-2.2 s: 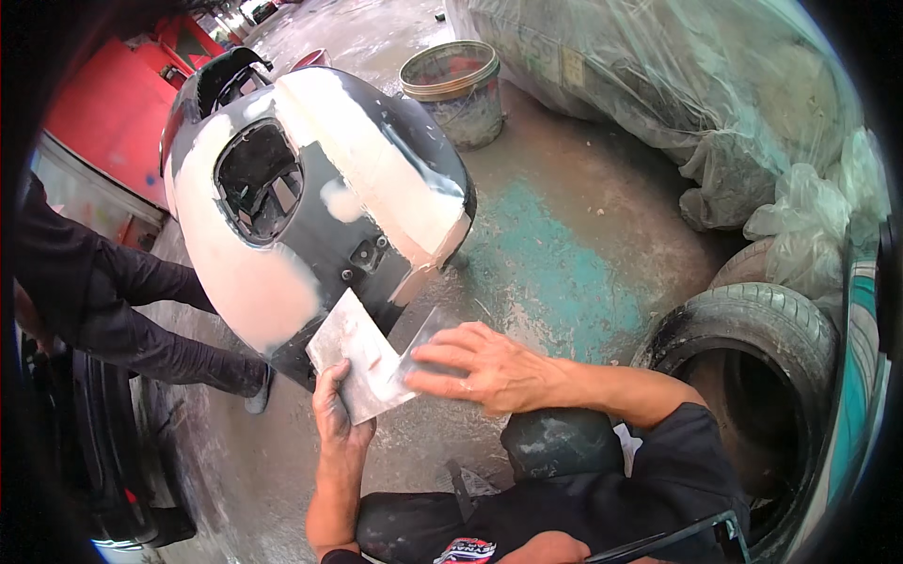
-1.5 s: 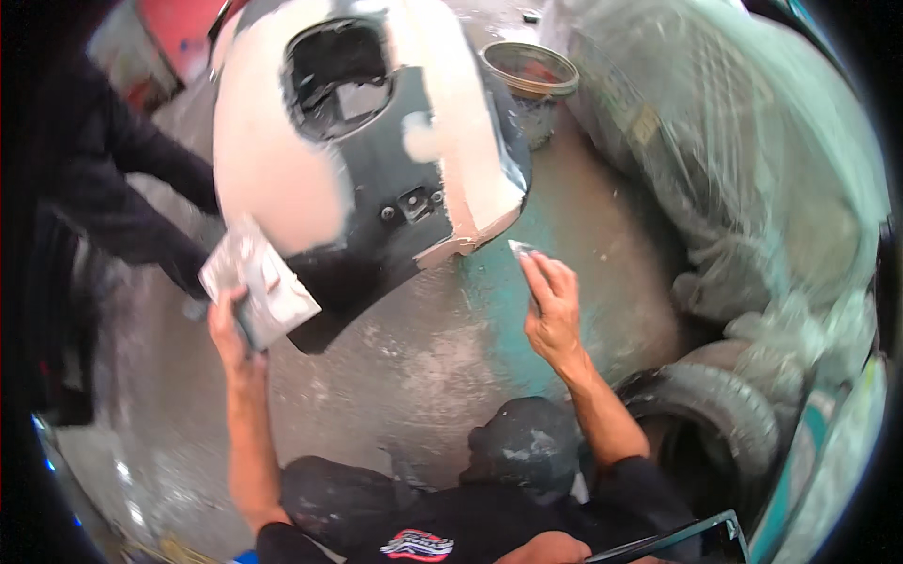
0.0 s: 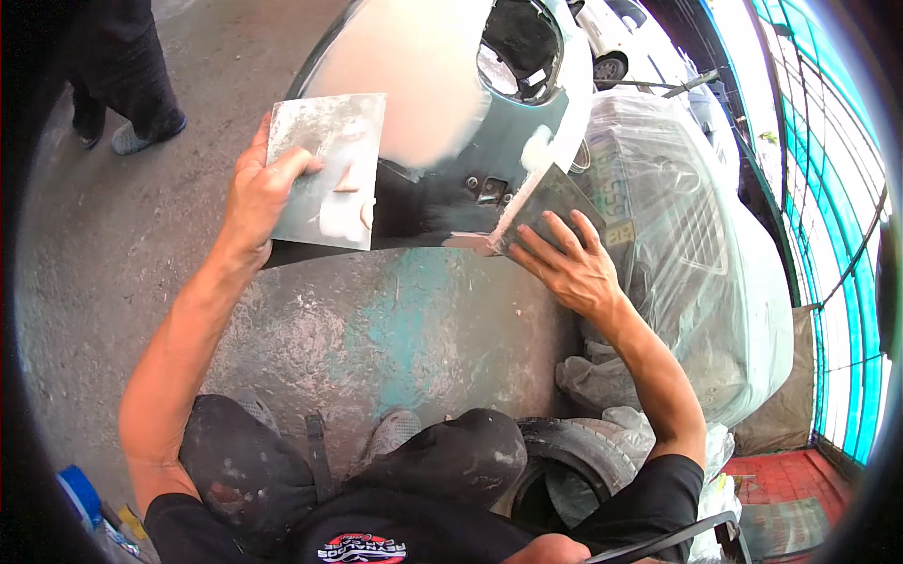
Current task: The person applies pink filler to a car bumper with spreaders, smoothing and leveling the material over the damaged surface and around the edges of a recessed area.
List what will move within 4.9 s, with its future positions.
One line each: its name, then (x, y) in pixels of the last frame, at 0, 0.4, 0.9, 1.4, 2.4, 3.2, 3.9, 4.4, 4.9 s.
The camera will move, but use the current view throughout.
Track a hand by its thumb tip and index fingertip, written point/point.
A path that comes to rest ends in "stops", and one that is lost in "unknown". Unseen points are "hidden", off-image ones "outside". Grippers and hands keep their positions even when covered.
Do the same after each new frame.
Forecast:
silver metal plate with pink filler blobs: (325, 171) (325, 150) (374, 230) (270, 178) (324, 226) (247, 112) (232, 182) (237, 185) (231, 190)
dark metal filler spreader: (547, 219) (641, 243) (555, 319) (522, 282) (508, 314) (504, 302) (510, 258) (511, 272) (516, 255)
left hand: (307, 157)/(313, 124) (310, 156)/(313, 127) (362, 225)/(367, 199) (248, 165)/(252, 155) (299, 208)/(304, 182) (238, 101)/(249, 89) (222, 166)/(240, 156) (225, 171)/(243, 160) (218, 174)/(235, 162)
right hand: (541, 261)/(518, 243) (629, 279)/(619, 243) (529, 337)/(550, 300) (499, 290)/(525, 266) (494, 326)/(522, 300) (475, 322)/(484, 297) (482, 272)/(486, 254) (483, 286)/(491, 267) (488, 267)/(493, 249)

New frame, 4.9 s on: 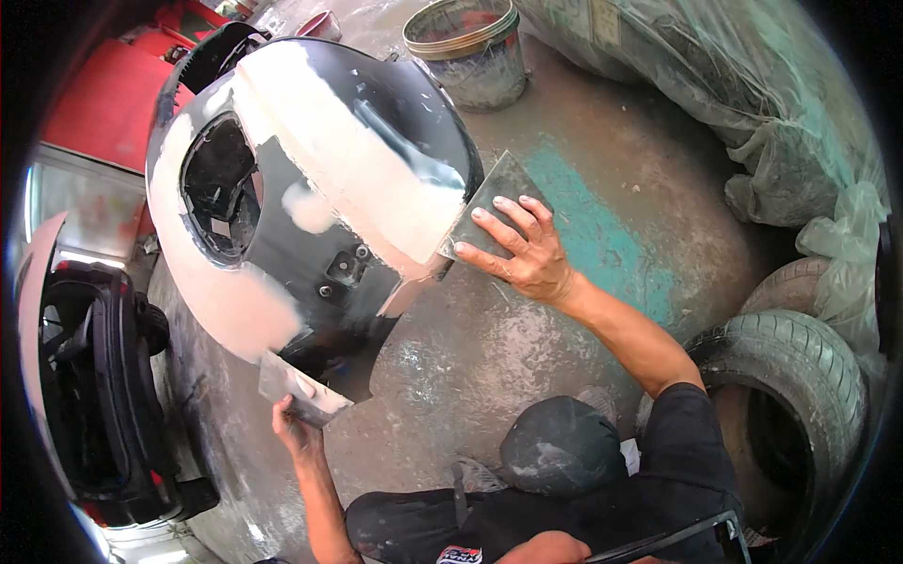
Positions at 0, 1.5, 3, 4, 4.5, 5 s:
dark metal filler spreader: (497, 213) (500, 231) (525, 210) (491, 221) (500, 237) (484, 229)
right hand: (487, 251)/(457, 247) (495, 260)/(472, 256) (511, 243)/(497, 220) (478, 256)/(454, 255) (481, 279)/(459, 273) (458, 280)/(436, 271)

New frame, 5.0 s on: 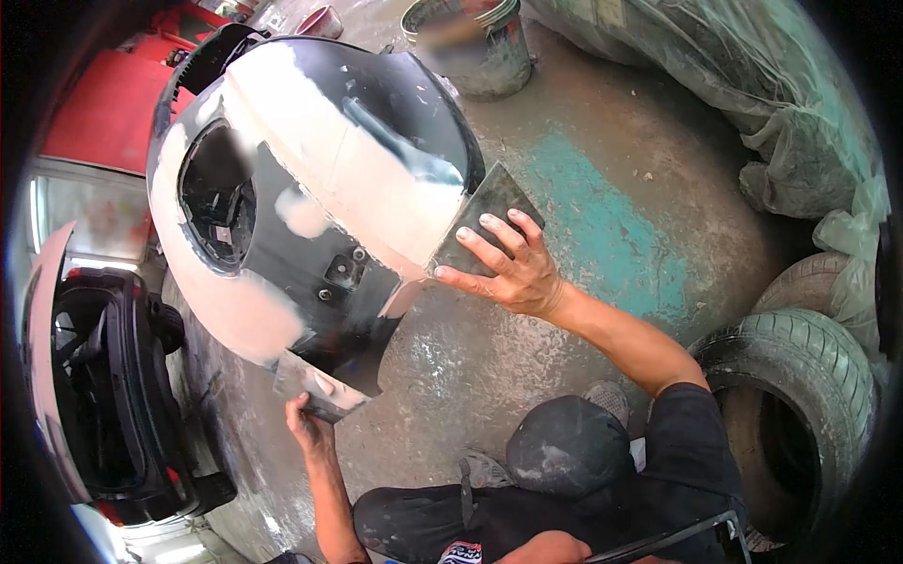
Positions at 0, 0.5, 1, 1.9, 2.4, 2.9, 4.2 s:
dark metal filler spreader: (487, 224) (512, 240) (481, 249) (481, 261) (498, 260) (484, 256) (492, 261)
left hand: (297, 394)/(305, 382) (300, 392)/(302, 394) (300, 395)/(303, 391) (305, 395)/(305, 390) (303, 395)/(303, 393) (302, 397)/(302, 400) (301, 395)/(302, 391)
right hand: (462, 277)/(437, 269) (495, 273)/(475, 267) (453, 289)/(437, 281) (461, 286)/(439, 276) (477, 293)/(457, 285) (457, 290)/(438, 276) (480, 293)/(464, 282)

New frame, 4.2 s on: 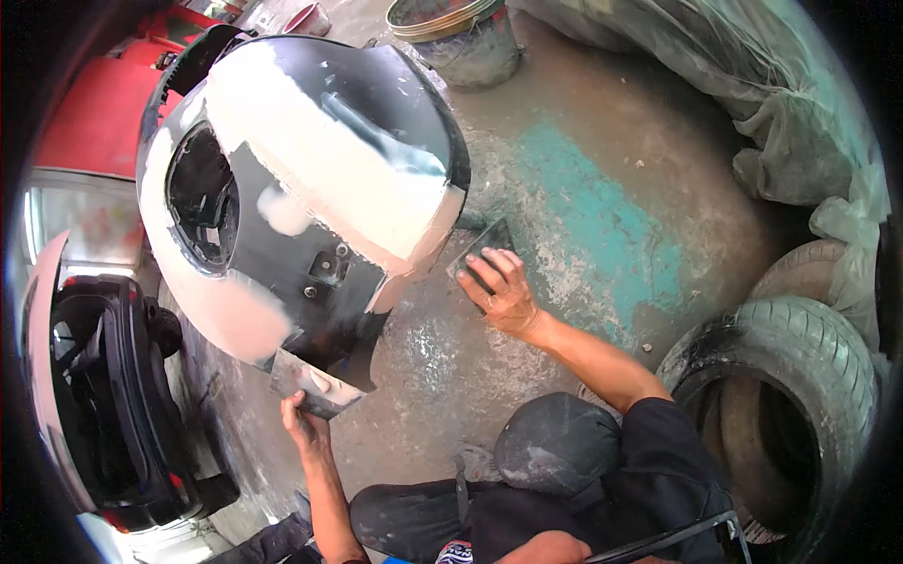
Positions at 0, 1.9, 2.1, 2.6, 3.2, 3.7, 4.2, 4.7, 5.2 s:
silver metal plate with pink filler blobs: (313, 385) (335, 388) (320, 387) (321, 401) (324, 409) (328, 408) stops
dark metal filler spreader: (483, 254) (494, 268) (465, 268) (465, 219) (424, 175) (445, 210) (453, 229) (462, 219) (487, 238)
left hand: (297, 392)/(298, 388) (315, 385)/(315, 362) (309, 387)/(306, 362) (309, 400)/(307, 378) (313, 409)/(312, 385) (316, 407)/(316, 384) (320, 412)/(319, 389) (318, 419)/(316, 397) (321, 412)/(320, 392)
right hand: (472, 285)/(454, 275) (531, 284)/(441, 262) (520, 299)/(436, 310) (501, 238)/(447, 250) (470, 193)/(422, 215) (484, 234)/(437, 246) (484, 258)/(444, 256) (494, 246)/(451, 244) (527, 266)/(470, 268)

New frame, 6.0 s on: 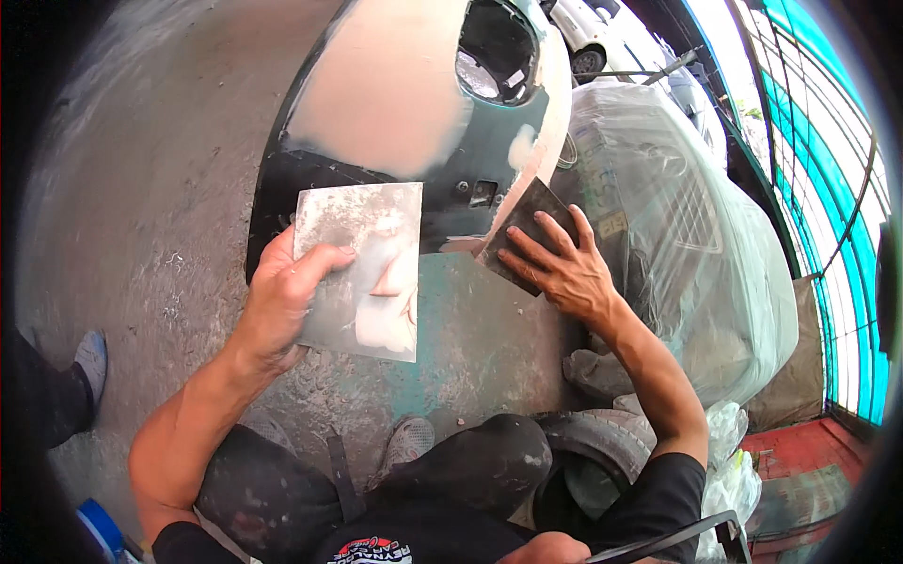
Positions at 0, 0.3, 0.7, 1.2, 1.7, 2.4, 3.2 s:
silver metal plate with pink filler blobs: (357, 269) (358, 271) (346, 272) (349, 279) (335, 226) (413, 279) (237, 183)
dark metal filler spreader: (531, 237) (531, 231) (640, 249) (535, 329) (525, 309) (538, 286) (590, 226)
left hand: (345, 248)/(361, 221) (345, 248)/(363, 223) (333, 252)/(350, 230) (342, 269)/(361, 247) (328, 221)/(330, 194) (406, 257)/(418, 225) (200, 184)/(212, 170)
right hand: (541, 269)/(503, 249) (539, 261)/(507, 244) (614, 272)/(603, 237) (551, 332)/(555, 311) (535, 315)/(547, 315) (528, 349)/(485, 311) (586, 271)/(554, 245)

